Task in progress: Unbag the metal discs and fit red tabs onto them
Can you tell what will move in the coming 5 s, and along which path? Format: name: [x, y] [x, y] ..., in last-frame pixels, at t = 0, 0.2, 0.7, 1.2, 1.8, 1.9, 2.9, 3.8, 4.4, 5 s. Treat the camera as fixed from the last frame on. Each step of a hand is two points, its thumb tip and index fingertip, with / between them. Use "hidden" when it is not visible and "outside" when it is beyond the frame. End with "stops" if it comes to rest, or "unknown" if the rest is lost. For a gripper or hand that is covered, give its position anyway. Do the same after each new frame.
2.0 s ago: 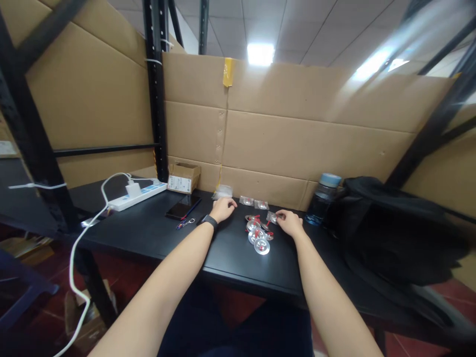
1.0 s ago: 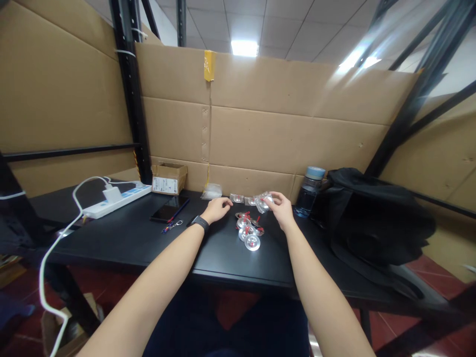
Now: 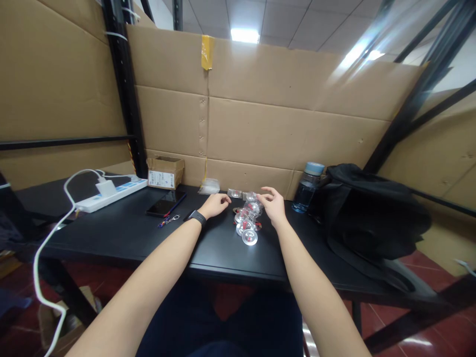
small clear plastic bag: [252, 202] [252, 203] [260, 196] [251, 200] [246, 201] [246, 201] [245, 202] [249, 194] [239, 188] [195, 184]
left hand: [227, 203]/[231, 204] [227, 203]/[231, 204] [231, 197]/[232, 201] [246, 203]/[247, 196] [242, 204]/[242, 205] [242, 204]/[242, 205] [240, 200]/[240, 200] [246, 220]/[251, 201] [235, 197]/[239, 198] [200, 190]/[201, 190]
right hand: [257, 195]/[261, 190] [257, 194]/[261, 190] [272, 187]/[275, 187] [256, 195]/[256, 190] [250, 206]/[252, 197] [250, 206]/[252, 197] [251, 208]/[252, 199] [254, 202]/[256, 195] [253, 201]/[253, 194] [252, 203]/[251, 197]

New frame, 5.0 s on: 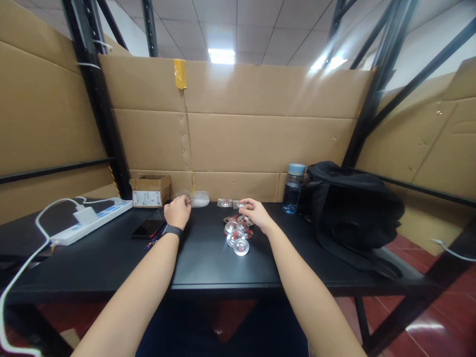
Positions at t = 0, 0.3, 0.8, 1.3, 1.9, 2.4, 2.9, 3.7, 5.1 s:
small clear plastic bag: [181, 197] [190, 196] [201, 195] [203, 195] [202, 195] hidden hidden hidden hidden
shiny metal disc: [239, 204] [239, 204] [239, 204] [239, 204] [239, 204] [246, 206] [246, 206] [247, 199] [237, 229]
left hand: [187, 203]/[189, 203] [195, 203]/[195, 202] [204, 198]/[203, 197] [202, 203]/[202, 193] [201, 201]/[201, 197] [223, 214]/[231, 210] [217, 212]/[226, 207] [222, 216]/[228, 211] [235, 224]/[236, 218]
right hand: [240, 210]/[239, 203] [239, 210]/[239, 205] [243, 205]/[242, 201] [259, 207]/[256, 205] [252, 209]/[245, 203] [256, 207]/[255, 204] [250, 212]/[250, 206] [253, 197]/[253, 197] [241, 199]/[243, 203]

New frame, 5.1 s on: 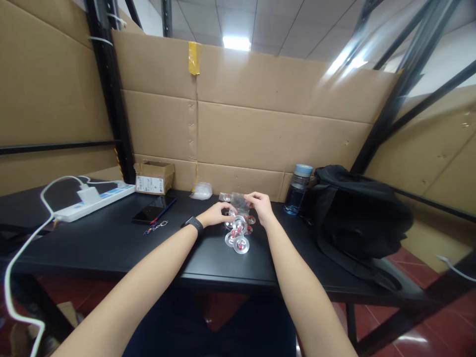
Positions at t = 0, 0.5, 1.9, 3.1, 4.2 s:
small clear plastic bag: [239, 203] [240, 201] [234, 196] [237, 198] [201, 188]
left hand: [236, 220]/[237, 215] [235, 210]/[235, 211] [227, 198]/[224, 200] [227, 201]/[230, 191] [201, 194]/[203, 194]
right hand: [244, 195]/[246, 200] [246, 193]/[245, 195] [241, 199]/[246, 195] [242, 203]/[245, 188] [243, 204]/[239, 198]

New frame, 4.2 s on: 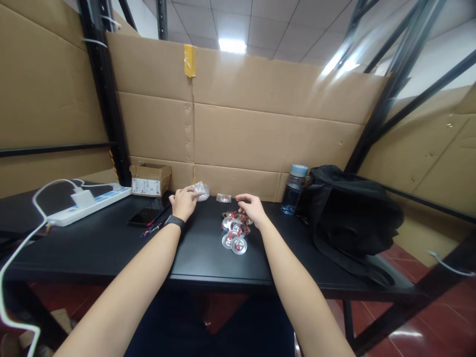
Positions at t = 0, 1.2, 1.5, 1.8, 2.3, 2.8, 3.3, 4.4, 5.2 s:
small clear plastic bag: [224, 198] [224, 198] [224, 198] [226, 198] [223, 199] [221, 203] [220, 204] [231, 201] [234, 204]
shiny metal disc: [224, 198] [224, 198] [224, 198] [226, 198] [223, 199] [221, 203] [220, 204] [231, 200] [235, 203]
left hand: [198, 195]/[200, 195] [205, 199]/[204, 198] [203, 199]/[204, 199] [221, 207]/[224, 205] [221, 206]/[223, 198] [218, 206]/[219, 203] [217, 209]/[218, 205] [229, 199]/[227, 195] [232, 202]/[230, 199]

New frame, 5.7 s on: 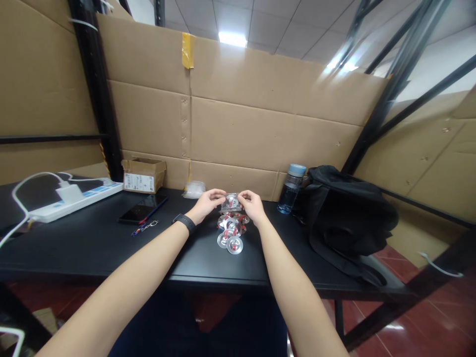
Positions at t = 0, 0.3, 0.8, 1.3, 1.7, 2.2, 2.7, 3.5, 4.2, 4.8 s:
left hand: [227, 199]/[226, 194] [229, 204]/[226, 193] [230, 215]/[229, 195] [229, 215]/[229, 197] [229, 202]/[227, 201] [229, 201]/[229, 198] [229, 201]/[228, 196] [225, 199]/[221, 189] [227, 205]/[229, 191] [229, 206]/[232, 199]

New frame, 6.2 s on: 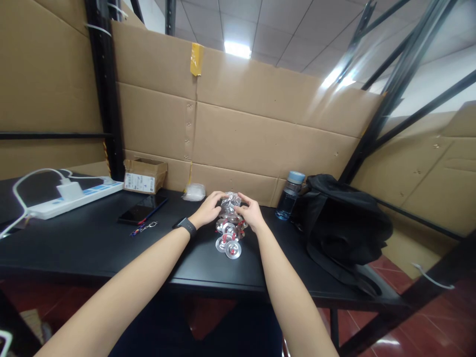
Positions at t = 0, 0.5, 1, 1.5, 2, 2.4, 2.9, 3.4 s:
small clear plastic bag: [231, 202] [234, 201] [222, 192] [197, 191] stops
left hand: [219, 207]/[230, 197] [233, 216]/[233, 206] [218, 201]/[221, 201] [198, 199]/[197, 198] [194, 201]/[200, 193] [194, 202]/[201, 199] [198, 206]/[206, 200] [215, 213]/[225, 207]
right hand: [233, 208]/[238, 194] [235, 204]/[241, 192] [237, 200]/[240, 191] [241, 198]/[243, 193] [239, 198]/[238, 196] [237, 200]/[236, 199] [237, 207]/[235, 206] [227, 244]/[222, 238]

